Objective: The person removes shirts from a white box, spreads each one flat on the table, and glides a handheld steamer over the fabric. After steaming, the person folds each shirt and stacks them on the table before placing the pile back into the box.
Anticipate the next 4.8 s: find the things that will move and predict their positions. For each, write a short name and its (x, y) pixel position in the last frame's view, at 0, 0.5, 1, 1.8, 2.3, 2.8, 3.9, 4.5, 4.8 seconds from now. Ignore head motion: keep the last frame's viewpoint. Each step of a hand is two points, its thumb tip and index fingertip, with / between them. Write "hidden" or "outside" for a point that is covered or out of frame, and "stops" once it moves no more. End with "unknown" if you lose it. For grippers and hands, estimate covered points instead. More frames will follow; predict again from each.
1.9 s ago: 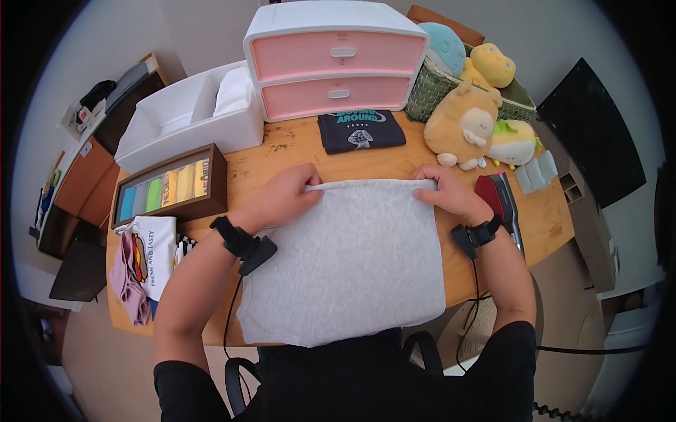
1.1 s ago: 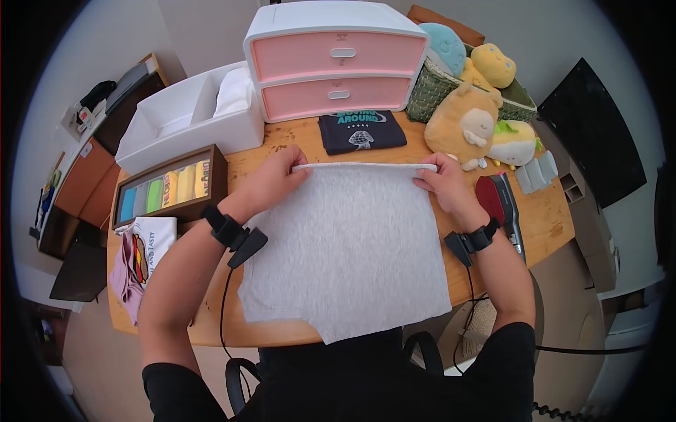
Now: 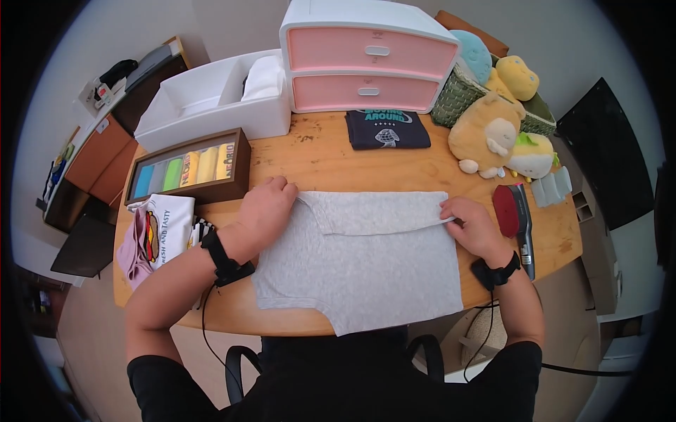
light gray sleeveless shirt: (359, 257) (362, 258) (361, 258) (362, 258) (358, 260) (361, 256) (360, 236) (355, 240) (356, 240)
left hand: (283, 205)/(290, 195) (269, 213)/(272, 205) (313, 203)/(312, 197) (321, 241)/(324, 232) (255, 225)/(260, 215) (340, 328)/(345, 317) (326, 264)/(329, 254) (306, 288)/(310, 268) (269, 293)/(278, 281)
right hand: (450, 224)/(447, 217) (458, 228)/(453, 226) (439, 196)/(436, 190) (454, 226)/(450, 222) (444, 235)/(439, 217) (450, 308)/(451, 298) (454, 244)/(450, 236) (453, 256)/(451, 239) (453, 271)/(447, 260)

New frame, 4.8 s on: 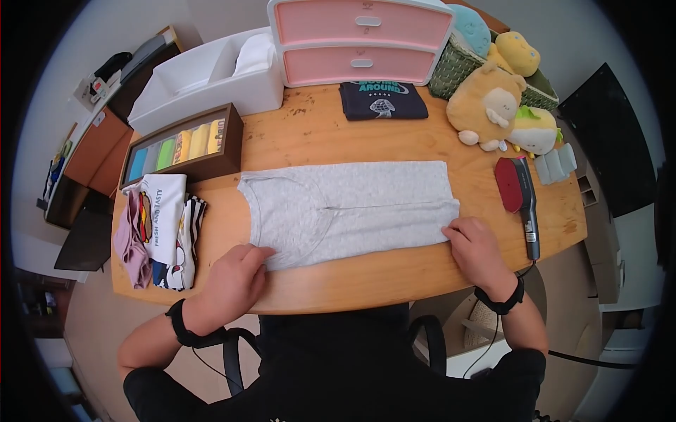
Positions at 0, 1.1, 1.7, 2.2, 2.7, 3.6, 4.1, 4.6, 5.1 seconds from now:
left hand: (260, 269)/(269, 255) (324, 205)/(319, 203) (325, 208)/(323, 205) (325, 214)/(323, 210) (324, 224)/(327, 217) (252, 276)/(247, 258) (264, 251)/(261, 232) (301, 228)/(285, 185) (375, 227)/(373, 179)
right hand: (454, 246)/(447, 233) (369, 215)/(375, 202) (450, 191)/(444, 185) (453, 200)/(448, 195) (454, 217)/(447, 209) (456, 250)/(449, 237) (445, 250)/(442, 224) (423, 231)/(431, 178) (513, 208)/(527, 184)

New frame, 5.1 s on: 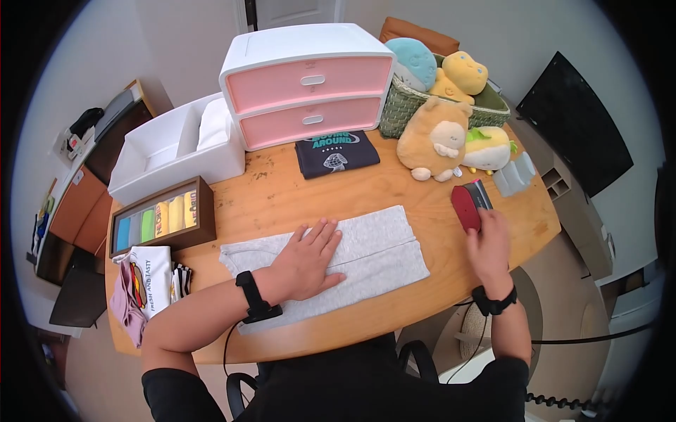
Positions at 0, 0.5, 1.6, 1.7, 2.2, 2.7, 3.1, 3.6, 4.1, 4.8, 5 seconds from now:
gray and pink handheld steamer: (476, 208) (480, 207) (403, 246) (375, 272) (440, 263) (373, 290) (438, 272) (411, 252) (348, 243) (349, 227) (311, 238)
left hand: (341, 275)/(334, 232) (328, 278)/(319, 235) (313, 277)/(306, 238) (313, 284)/(307, 240) (311, 294)/(306, 249) (312, 308)/(304, 258) (310, 307)/(304, 256) (311, 310)/(303, 259) (311, 309)/(304, 258) (306, 304)/(292, 254) (276, 297)/(255, 250)
right hand: (471, 232)/(482, 208) (489, 246)/(492, 233) (428, 302)/(433, 258) (412, 324)/(409, 279) (457, 314)/(465, 276) (417, 330)/(409, 290) (459, 321)/(464, 282) (437, 301)/(440, 260) (391, 292)/(388, 249) (386, 277)/(378, 232) (355, 280)/(340, 237)

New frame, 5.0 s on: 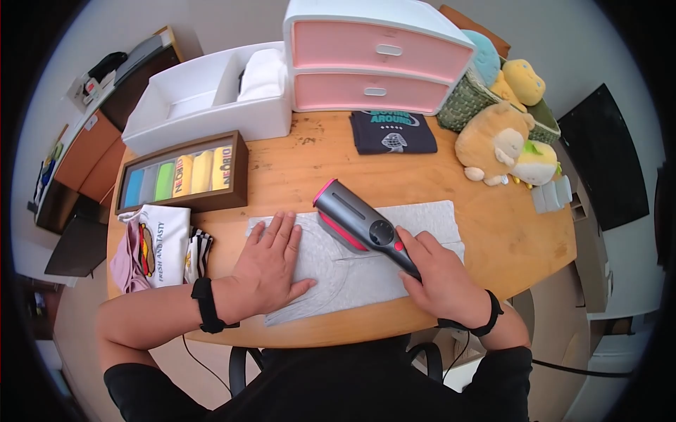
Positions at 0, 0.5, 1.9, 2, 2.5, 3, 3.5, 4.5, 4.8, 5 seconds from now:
gray and pink handheld steamer: (360, 222) (326, 216) (317, 309) (312, 306) (306, 317) (385, 273) (384, 260) (446, 259) (461, 256) (459, 263)
left hand: (311, 282)/(293, 225) (281, 280)/(263, 233) (266, 324)/(261, 315) (264, 322)/(258, 315) (256, 316)/(254, 312) (276, 319)/(278, 312) (339, 273)/(335, 265) (335, 265)/(335, 259) stops
right hand: (406, 276)/(401, 228) (379, 272)/(366, 224) (384, 331)/(351, 301) (382, 330)/(347, 299) (381, 336)/(342, 310) (422, 323)/(420, 287) (408, 325)/(411, 272) (458, 319)/(470, 278) (471, 313)/(483, 276) (474, 317)/(486, 283)

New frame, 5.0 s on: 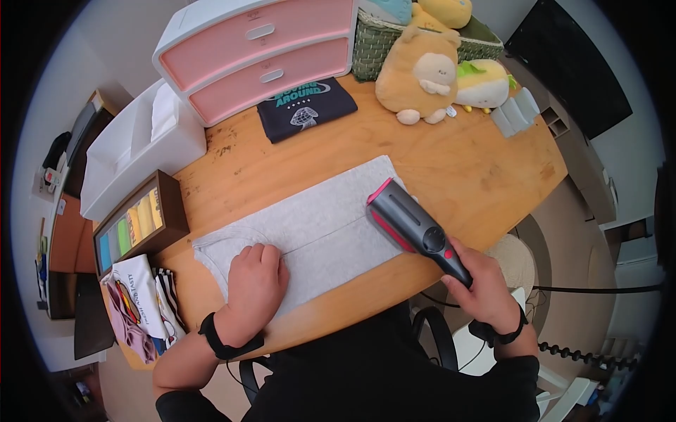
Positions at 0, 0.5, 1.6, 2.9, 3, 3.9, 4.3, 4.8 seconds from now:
gray and pink handheld steamer: (411, 223) (376, 212) (394, 170) (438, 202) (447, 199) (366, 172) (267, 201) (237, 271)
left hand: (277, 264)/(276, 259) (301, 267)/(302, 238) (304, 265)/(283, 216) (304, 292)/(297, 244) (304, 292)/(297, 244) (306, 291)/(294, 246) (294, 304)/(276, 260) (263, 350)/(262, 336)
right hand: (448, 280)/(450, 236) (423, 272)/(423, 222) (432, 234)/(429, 187) (469, 259)/(473, 218) (473, 256)/(478, 215) (411, 228)/(406, 183) (321, 242)/(302, 197) (303, 296)/(269, 257)

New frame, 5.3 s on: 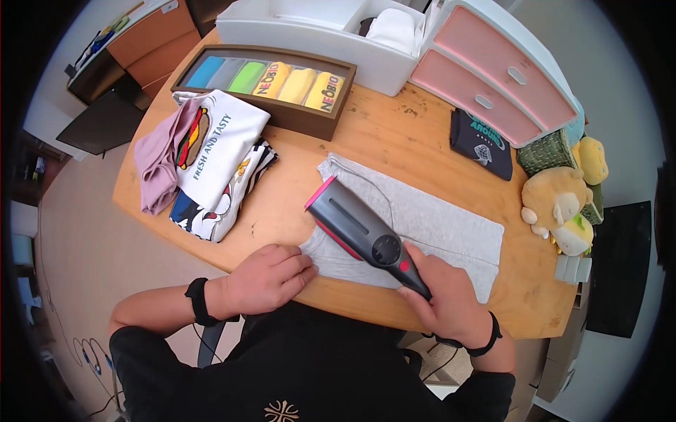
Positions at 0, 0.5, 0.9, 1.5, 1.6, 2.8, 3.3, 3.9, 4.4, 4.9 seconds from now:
light gray sleeveless shirt: (404, 234) (401, 234) (402, 233) (401, 235) (401, 235) (411, 238) (413, 238) (416, 240) (425, 246) (427, 247)
gray and pink handheld steamer: (360, 229) (344, 243) (344, 255) (347, 258) (347, 253) (430, 260) (454, 252) (455, 252) (455, 250) (442, 249)
left hand: (298, 281)/(313, 270) (295, 276)/(304, 267) (297, 271)/(296, 265) (300, 268)/(295, 259) (299, 266)/(295, 257) (307, 277)/(308, 273) (389, 249)/(382, 238) (398, 241)/(386, 239) (397, 244)/(400, 236) (396, 243)/(401, 238)
right hand: (402, 292)/(406, 240) (390, 305)/(391, 254) (390, 316)/(392, 265) (386, 319)/(393, 270) (385, 317)/(393, 268) (436, 327)/(458, 284) (452, 314)/(474, 279) (451, 311)/(480, 276) (451, 314)/(480, 278) (436, 315)/(466, 278)

